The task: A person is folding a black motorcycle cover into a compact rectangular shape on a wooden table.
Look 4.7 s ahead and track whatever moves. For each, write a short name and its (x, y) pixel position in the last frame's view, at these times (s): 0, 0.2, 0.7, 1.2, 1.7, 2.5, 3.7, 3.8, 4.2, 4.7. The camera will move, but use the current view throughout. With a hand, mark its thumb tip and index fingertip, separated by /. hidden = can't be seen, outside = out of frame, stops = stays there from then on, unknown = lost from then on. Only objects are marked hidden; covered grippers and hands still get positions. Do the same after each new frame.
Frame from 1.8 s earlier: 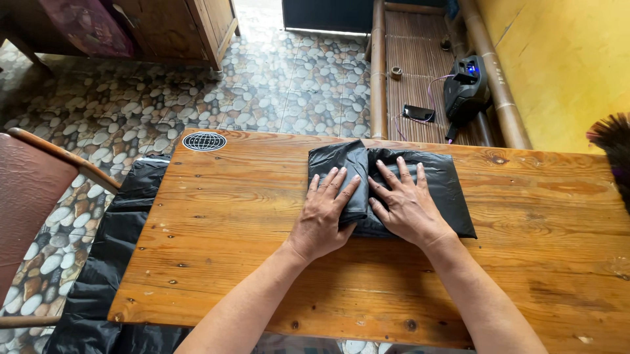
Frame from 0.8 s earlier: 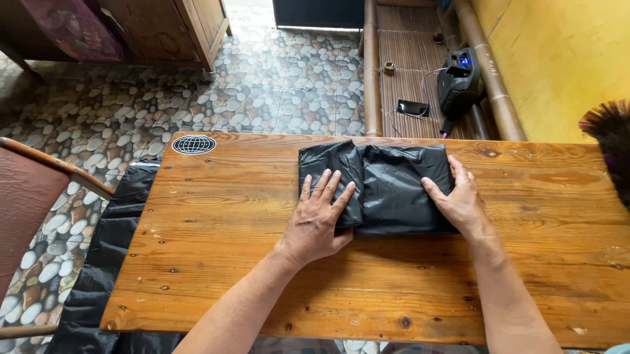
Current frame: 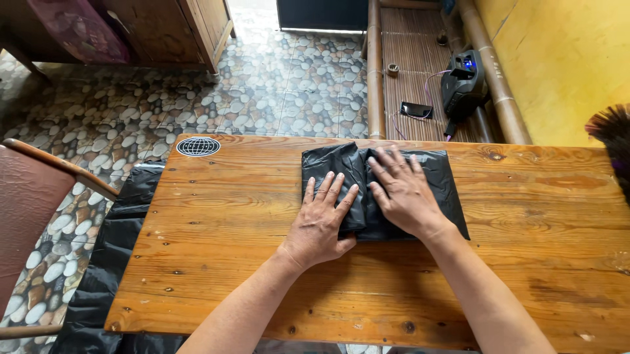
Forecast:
right hand: (372, 185)/(367, 160) (368, 192)/(358, 167) (374, 186)/(366, 155) (443, 240)/(461, 196) (448, 236)/(461, 193) (448, 236)/(438, 201) (467, 202)/(454, 189) (466, 182)/(449, 187) (436, 167)/(428, 179) (425, 177)/(426, 186)

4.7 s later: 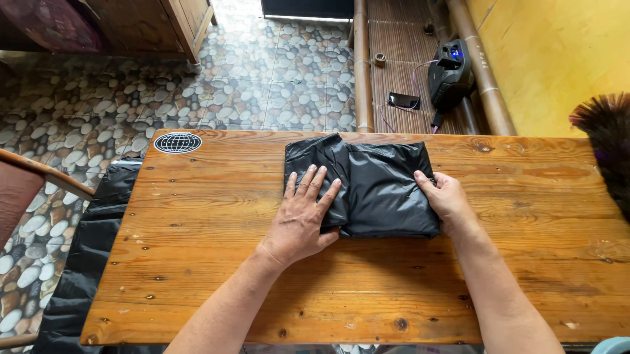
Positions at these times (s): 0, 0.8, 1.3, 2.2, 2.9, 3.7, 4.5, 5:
left hand: (337, 235)/(340, 182) (338, 236)/(341, 184) (339, 237)/(341, 184) (340, 238)/(342, 186) (340, 234)/(342, 183) (342, 238)/(344, 186) (343, 196)/(339, 169) (344, 197)/(347, 165)
right hand: (414, 171)/(415, 180) (419, 143)/(412, 167) (422, 174)/(428, 189) (412, 183)/(436, 169) (351, 197)/(352, 172) (352, 201)/(353, 171) (343, 205)/(352, 170) (346, 201)/(354, 170)

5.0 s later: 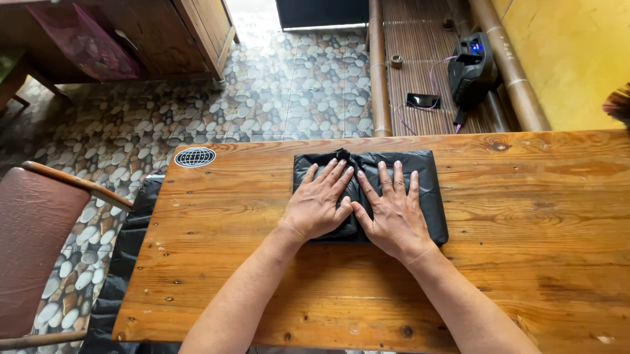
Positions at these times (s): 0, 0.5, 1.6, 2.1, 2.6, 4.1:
folded black motorcycle cover: (368, 197) (368, 195) (330, 187) (325, 194) (335, 187) (348, 248)
left hand: (350, 202)/(352, 171) (349, 202)/(351, 166) (345, 197)/(341, 180) (313, 165)/(293, 143) (315, 164)/(296, 144) (339, 197)/(321, 208)
right hand: (351, 207)/(359, 175) (422, 195)/(448, 182) (346, 242)/(333, 194) (351, 236)/(329, 202) (351, 177)/(361, 171) (341, 201)/(364, 209)

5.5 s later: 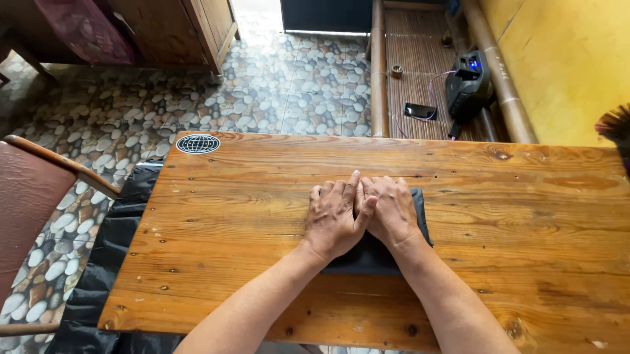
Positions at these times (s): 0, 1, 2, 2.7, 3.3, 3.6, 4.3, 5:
folded black motorcycle cover: (372, 232) (381, 218) (388, 215) (399, 186) (400, 185) (399, 185) (392, 194) (383, 216)
left hand: (376, 205)/(356, 175) (349, 179)/(348, 179) (356, 185)/(355, 179) (377, 213)/(370, 207) (373, 210)/(351, 184) (369, 204)/(359, 192) (363, 200)/(352, 172) (342, 179)/(350, 190)
right hand: (355, 197)/(364, 198) (372, 168)/(380, 184) (369, 175)/(386, 177) (443, 145)/(431, 162) (444, 145)/(435, 162) (440, 144)/(432, 163) (416, 153)/(417, 160) (363, 185)/(371, 182)

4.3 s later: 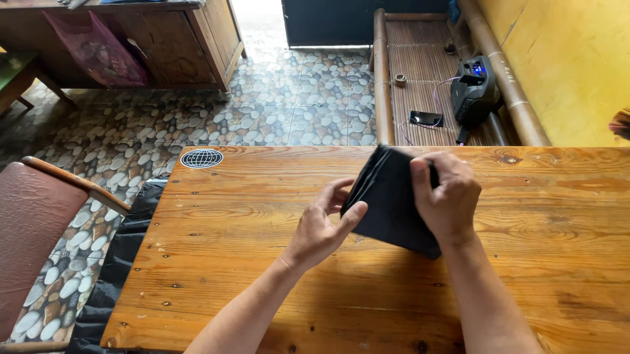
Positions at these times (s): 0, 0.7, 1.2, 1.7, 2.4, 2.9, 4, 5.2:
folded black motorcycle cover: (394, 201) (385, 223) (367, 215) (365, 201) (361, 210) (377, 217) (368, 204) (389, 184)
left hand: (364, 207)/(352, 180) (343, 187)/(351, 198) (328, 182)/(325, 202) (311, 166)/(314, 187) (330, 179)/(328, 193) (348, 199)/(348, 192) (306, 186)/(328, 162) (379, 218)/(365, 191)
right hand: (417, 158)/(419, 165) (363, 192)/(372, 189) (380, 179)/(411, 141) (389, 163)/(401, 180) (371, 189)/(376, 149) (362, 201)/(375, 190) (386, 183)/(399, 168) (440, 160)/(425, 181)

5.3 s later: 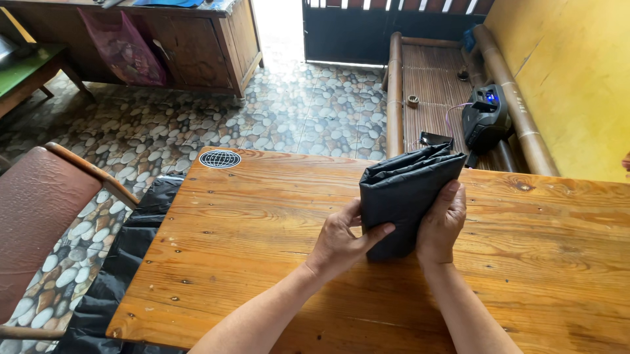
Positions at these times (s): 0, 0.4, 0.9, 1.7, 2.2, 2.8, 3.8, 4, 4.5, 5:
folded black motorcycle cover: (406, 199) (405, 200) (400, 201) (400, 203) (408, 239) (398, 249) (397, 242) (396, 242) (354, 178) (362, 177)
left hand: (393, 228)/(382, 208) (397, 231)/(380, 210) (381, 216)/(369, 217) (353, 202)/(359, 204) (368, 198)/(369, 198) (362, 199)/(348, 187) (373, 198)/(372, 213) (374, 194)/(370, 210) (303, 155)/(315, 168) (306, 158)/(316, 171)
right hand: (457, 178)/(437, 199) (457, 177)/(436, 198) (450, 173)/(431, 197) (444, 179)/(439, 187) (390, 204)/(406, 194) (374, 205)/(394, 216) (376, 206)/(393, 201) (376, 206)/(388, 197) (409, 180)/(421, 168) (387, 191)/(396, 174)

